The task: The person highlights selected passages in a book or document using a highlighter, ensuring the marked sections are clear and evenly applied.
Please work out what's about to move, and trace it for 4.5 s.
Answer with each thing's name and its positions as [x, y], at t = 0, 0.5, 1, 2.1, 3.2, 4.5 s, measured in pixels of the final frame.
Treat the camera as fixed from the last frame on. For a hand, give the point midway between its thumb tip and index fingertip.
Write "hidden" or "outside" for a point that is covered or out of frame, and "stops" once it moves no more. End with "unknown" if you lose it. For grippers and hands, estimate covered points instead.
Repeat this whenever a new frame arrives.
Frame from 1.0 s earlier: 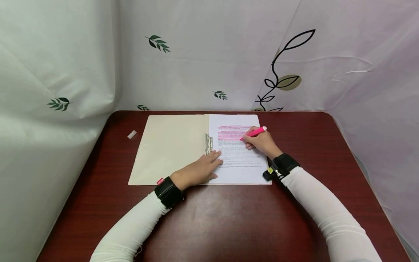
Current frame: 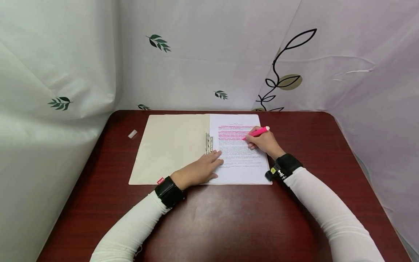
pink highlighter: [257, 132] [259, 133] [260, 133] [263, 133] [267, 134] [273, 134]
right hand: [245, 138] [247, 138] [248, 138] [252, 138] [256, 138] [260, 137]

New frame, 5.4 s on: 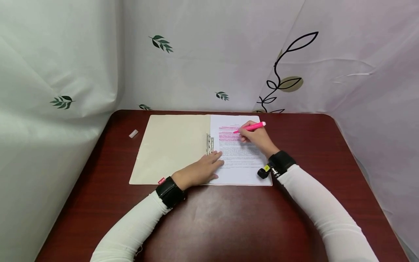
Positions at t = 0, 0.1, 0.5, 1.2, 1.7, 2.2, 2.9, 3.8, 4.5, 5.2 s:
pink highlighter: [251, 128] [246, 129] [234, 134] [232, 134] [232, 135] [233, 135] [236, 134] [239, 135] [242, 134] [244, 135]
right hand: [237, 130] [233, 132] [222, 138] [221, 139] [221, 140] [222, 140] [225, 140] [228, 140] [230, 140] [233, 140]

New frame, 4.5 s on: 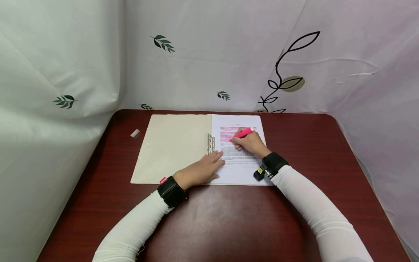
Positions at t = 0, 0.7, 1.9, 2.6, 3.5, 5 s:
pink highlighter: [243, 134] [245, 135] [251, 135] [254, 134] [258, 134] [265, 136]
right hand: [231, 140] [234, 140] [239, 140] [242, 139] [246, 140] [252, 140]

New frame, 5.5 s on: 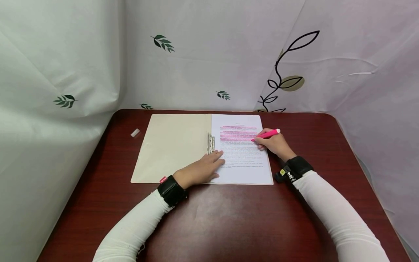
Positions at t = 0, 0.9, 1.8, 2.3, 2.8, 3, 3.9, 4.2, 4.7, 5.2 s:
pink highlighter: [267, 135] [271, 135] [273, 135] [274, 135] [275, 135] [275, 136] [309, 143] [309, 150] stops
right hand: [254, 139] [258, 140] [260, 140] [260, 140] [262, 140] [262, 139] [294, 138] [296, 145] stops

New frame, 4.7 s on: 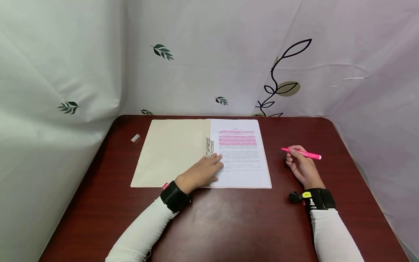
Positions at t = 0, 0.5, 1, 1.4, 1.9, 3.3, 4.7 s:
left hand: [217, 174] [239, 171] [257, 184] [256, 184] [256, 183] [250, 175] [254, 171]

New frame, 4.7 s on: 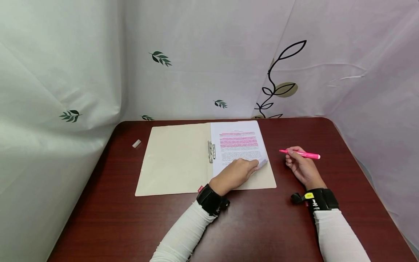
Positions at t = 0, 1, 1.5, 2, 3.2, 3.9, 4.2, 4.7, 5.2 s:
printed top page with pink highlighting: [240, 151] [239, 151] [239, 151] [235, 151] [216, 148] [198, 147] [194, 151] stops
left hand: [254, 172] [254, 167] [252, 162] [241, 159] [201, 162] [178, 170] [170, 173] [167, 182] [164, 189]

